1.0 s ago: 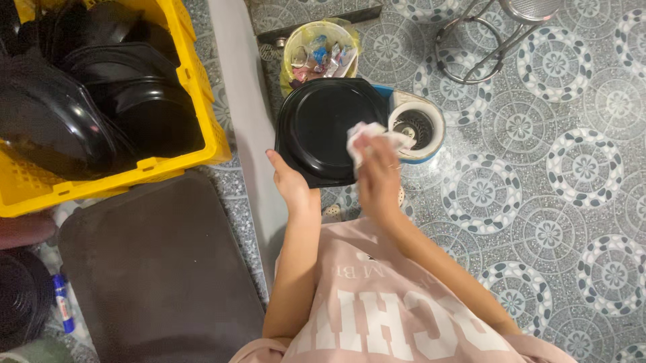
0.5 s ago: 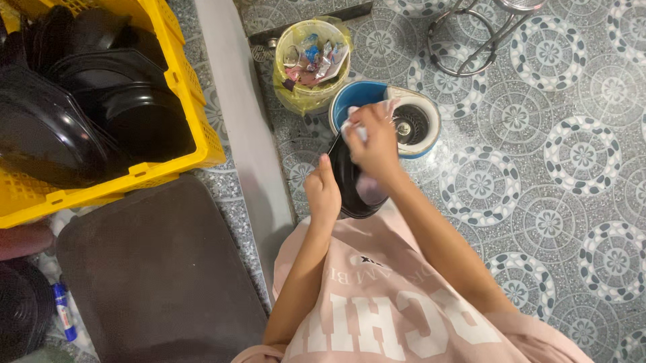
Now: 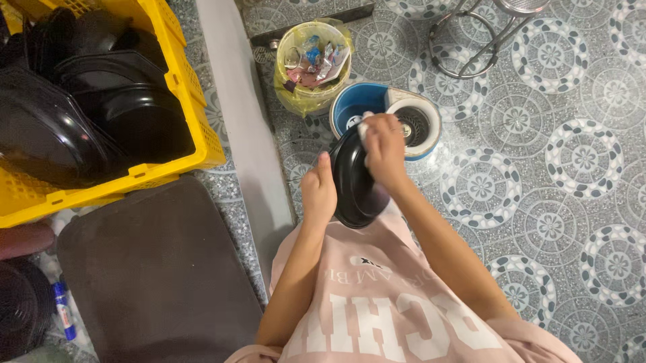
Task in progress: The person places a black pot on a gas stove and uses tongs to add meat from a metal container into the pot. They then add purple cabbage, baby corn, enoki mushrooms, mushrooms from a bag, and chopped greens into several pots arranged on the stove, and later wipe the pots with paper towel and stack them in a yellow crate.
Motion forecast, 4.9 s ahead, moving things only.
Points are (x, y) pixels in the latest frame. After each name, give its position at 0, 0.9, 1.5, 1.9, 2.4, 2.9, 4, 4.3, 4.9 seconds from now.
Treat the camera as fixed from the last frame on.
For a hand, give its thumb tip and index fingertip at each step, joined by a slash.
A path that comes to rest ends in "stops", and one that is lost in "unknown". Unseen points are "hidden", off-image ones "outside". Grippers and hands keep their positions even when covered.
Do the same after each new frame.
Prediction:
black shallow pot: (359, 179) (347, 146) (337, 129) (362, 116) (386, 91) (314, 85) (34, 251) (57, 285) outside
white paper towel: (365, 126) (339, 139) (335, 134) (374, 78) (372, 44) (362, 60) outside (22, 218) outside
left hand: (323, 154)/(329, 178) (295, 159)/(318, 157) (286, 138)/(308, 146) (322, 112)/(332, 136) (339, 75)/(351, 102) (275, 131)/(285, 122) (70, 312)/(103, 280) (71, 336)/(99, 329) (141, 261)/(123, 290)
right hand: (369, 132)/(366, 125) (324, 171)/(314, 148) (323, 171)/(309, 146) (373, 74)/(362, 58) (380, 50)/(370, 41) (365, 75)/(353, 52) outside (14, 242)/(16, 241) outside

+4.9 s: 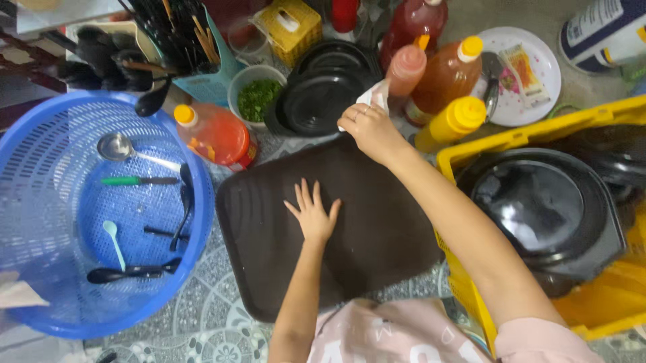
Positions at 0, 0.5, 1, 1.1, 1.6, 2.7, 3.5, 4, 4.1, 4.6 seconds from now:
black shallow pot: (321, 101) (329, 91) (337, 77) (335, 79) (332, 91) stops
white paper towel: (371, 101) (380, 102) (377, 85) (378, 90) (350, 146) (539, 289) (548, 286) (602, 322) outside outside
black shallow pot: (540, 212) (540, 212) (540, 212) (540, 212) (540, 212) (524, 219) (533, 214) (520, 244) (515, 268) outside
left hand: (337, 202)/(313, 183) (337, 203)/(315, 187) (336, 204)/(316, 187) (337, 204)/(316, 187) (332, 201)/(317, 189) (517, 274)/(520, 235) (574, 255)/(584, 215) (455, 209)/(453, 204) (449, 225)/(447, 224) (503, 356)/(499, 354)
right hand: (350, 131)/(343, 127) (350, 126)/(351, 123) (349, 110)/(350, 104) (349, 114)/(350, 108) (350, 130)/(346, 125) (558, 267)/(561, 256) (556, 269)/(580, 266) outside outside outside

